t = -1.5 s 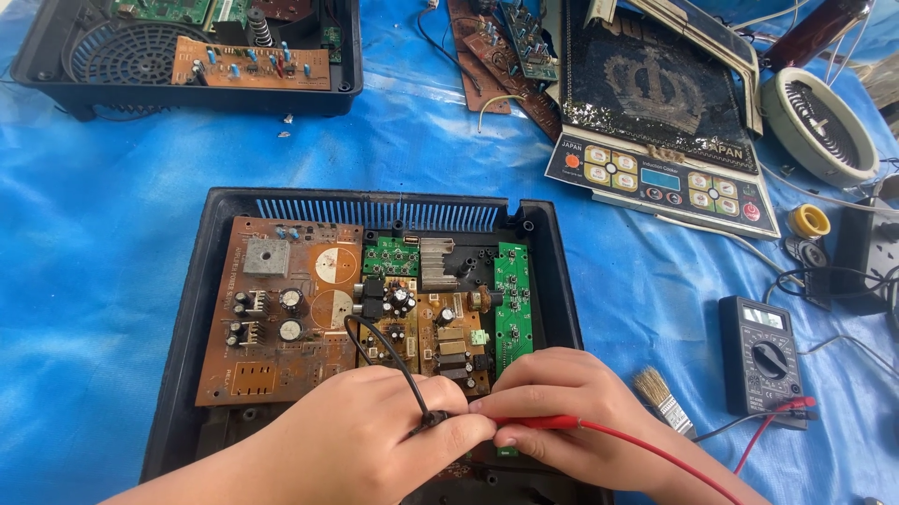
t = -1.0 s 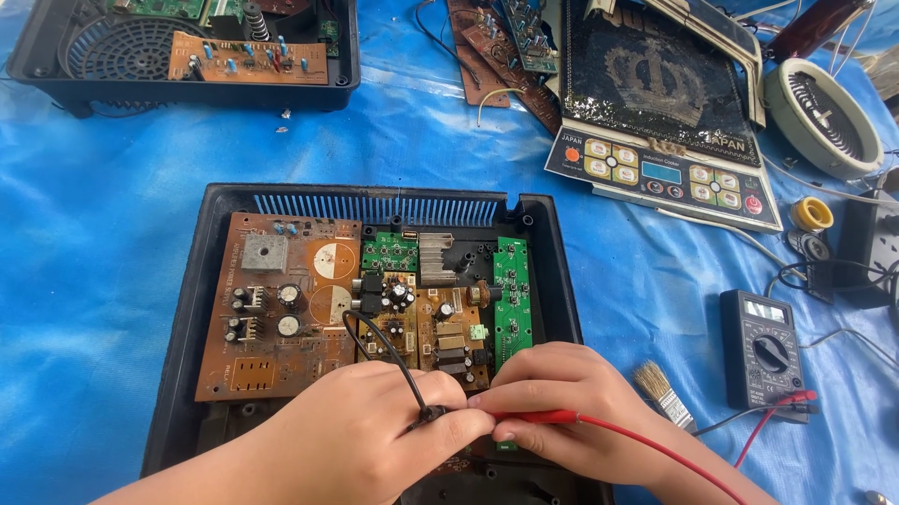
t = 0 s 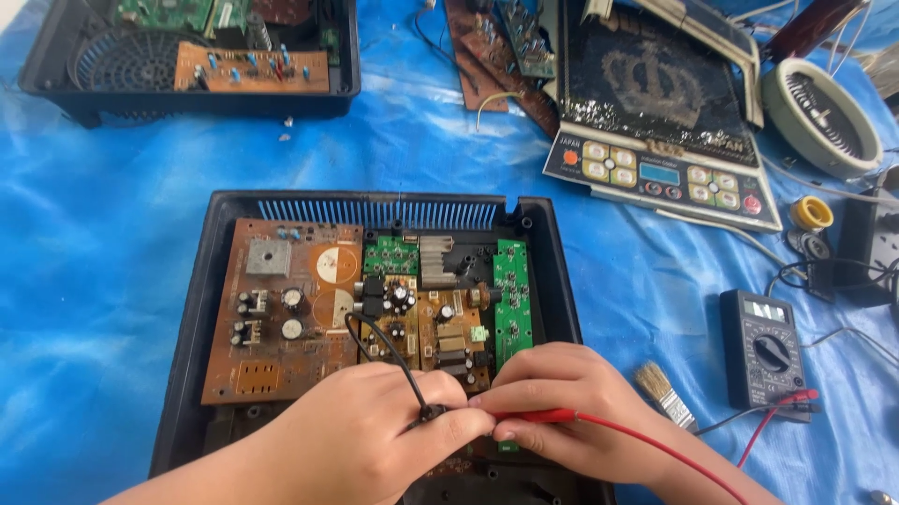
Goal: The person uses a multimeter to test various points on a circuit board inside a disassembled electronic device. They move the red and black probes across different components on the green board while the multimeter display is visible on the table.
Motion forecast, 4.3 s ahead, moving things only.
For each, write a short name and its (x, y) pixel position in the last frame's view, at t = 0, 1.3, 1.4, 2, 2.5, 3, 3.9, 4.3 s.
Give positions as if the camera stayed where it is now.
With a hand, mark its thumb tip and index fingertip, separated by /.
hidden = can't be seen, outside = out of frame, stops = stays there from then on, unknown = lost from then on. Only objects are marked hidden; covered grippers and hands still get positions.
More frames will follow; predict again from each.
left hand: (467, 451)/(488, 420) (471, 454)/(491, 419) (471, 456)/(493, 421) (468, 457)/(491, 421) (470, 455)/(490, 423) (473, 474)/(491, 422) stops

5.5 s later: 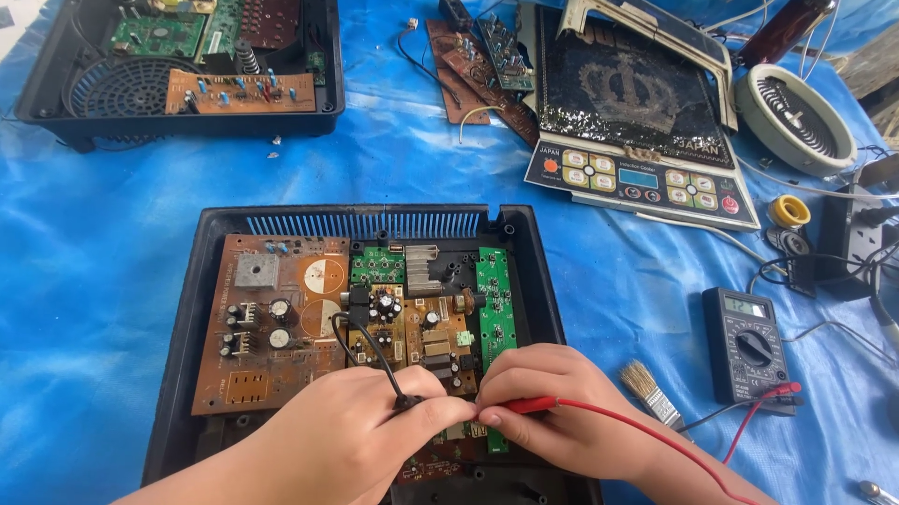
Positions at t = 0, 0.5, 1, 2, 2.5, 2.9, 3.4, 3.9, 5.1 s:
black multimeter probe: (406, 403) (405, 404) (403, 414) (402, 405) (404, 397) (395, 395) (400, 389) (393, 381) (397, 387)
left hand: (444, 451)/(469, 412) (455, 479)/(471, 409) (454, 477)/(471, 415) (430, 434)/(463, 410) (418, 426)/(465, 411) (410, 422)/(453, 415) (417, 423)/(455, 405) (417, 420)/(446, 398) (411, 423)/(445, 406)

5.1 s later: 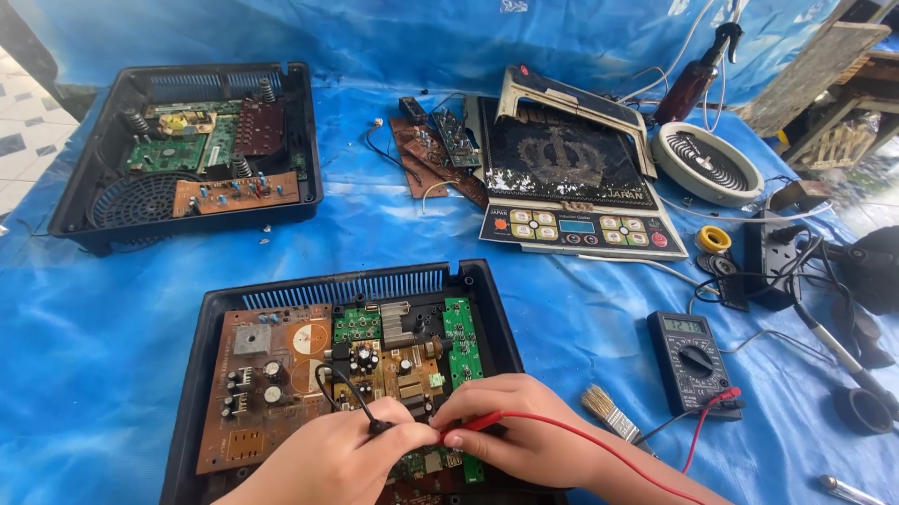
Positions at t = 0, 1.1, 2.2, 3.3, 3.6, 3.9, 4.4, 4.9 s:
right hand: (445, 436)/(432, 431) (445, 433)/(433, 437) (455, 420)/(451, 446) (452, 420)/(442, 436) stops

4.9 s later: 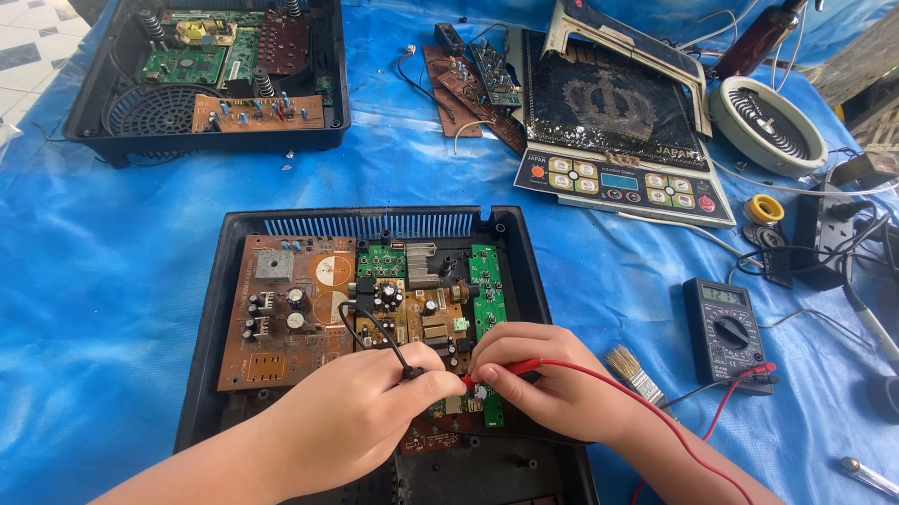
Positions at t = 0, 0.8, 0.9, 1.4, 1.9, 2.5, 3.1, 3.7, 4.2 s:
black multimeter probe: (412, 372) (410, 373) (411, 372) (409, 376) (409, 374) (406, 370) (398, 376) (385, 367) (385, 366)
left hand: (420, 403)/(461, 386) (419, 402)/(458, 386) (419, 402)/(458, 385) (422, 403)/(458, 392) (421, 405)/(459, 390) (410, 402)/(456, 386) (420, 407)/(444, 400) (425, 426)/(440, 386) (428, 429)/(439, 388)

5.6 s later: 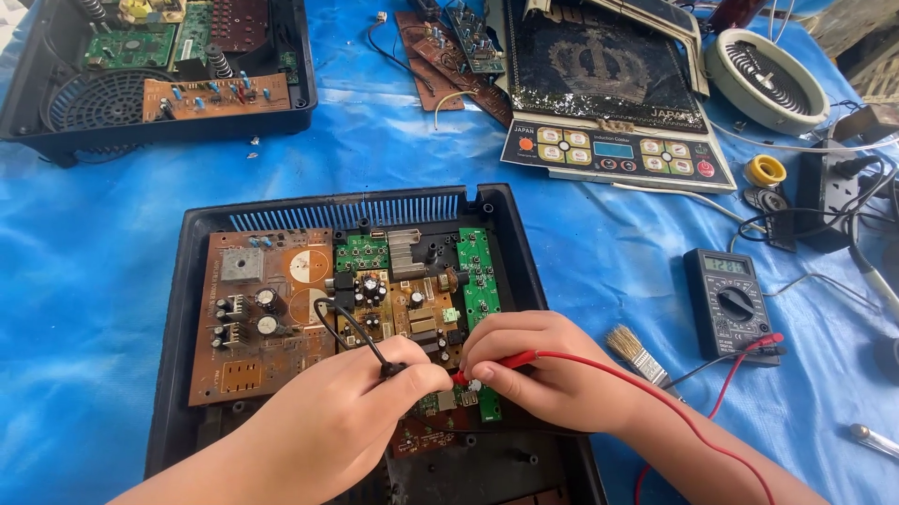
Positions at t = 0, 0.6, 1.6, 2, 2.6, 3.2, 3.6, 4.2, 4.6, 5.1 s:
black multimeter probe: (392, 369) (391, 369) (394, 372) (393, 368) (395, 371) (410, 405) (411, 406) (411, 400) (410, 396) (408, 392)
left hand: (403, 399)/(446, 384) (403, 399)/(446, 380) (403, 399)/(448, 387) (399, 400)/(443, 387) (398, 401)/(446, 390) (430, 431)/(446, 417) (427, 432)/(443, 412) (430, 428)/(445, 409) (428, 425)/(446, 403) (429, 419)/(442, 410)
right hand: (475, 365)/(464, 380) (473, 367)/(461, 379) (470, 368)/(461, 379) (472, 372)/(468, 390) (471, 378)/(462, 385) (468, 386)/(461, 390) (470, 382)/(463, 387) stops

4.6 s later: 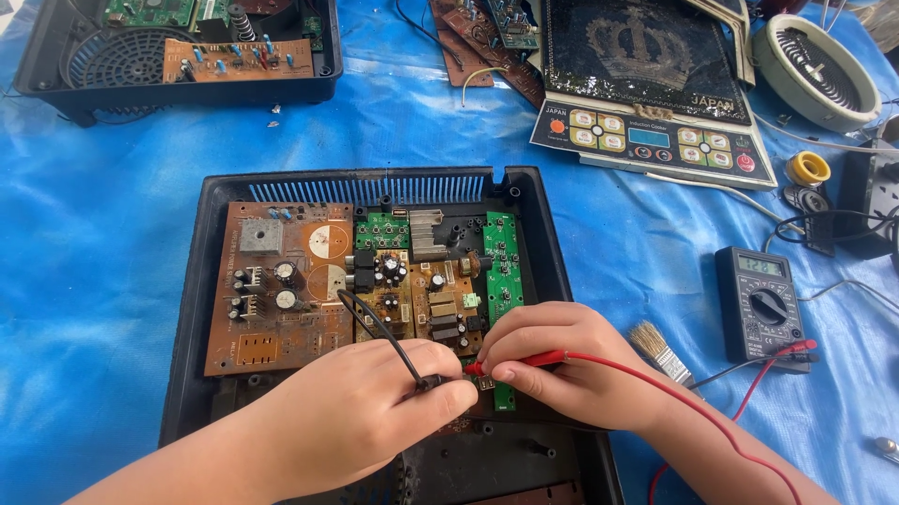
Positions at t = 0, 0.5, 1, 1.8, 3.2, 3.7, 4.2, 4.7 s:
left hand: (448, 413)/(467, 391) (449, 407)/(461, 398) (449, 413)/(462, 398) (454, 410)/(459, 397) (465, 400)/(462, 403) (447, 407)/(468, 388) (440, 402)/(464, 377) (430, 392)/(464, 385)

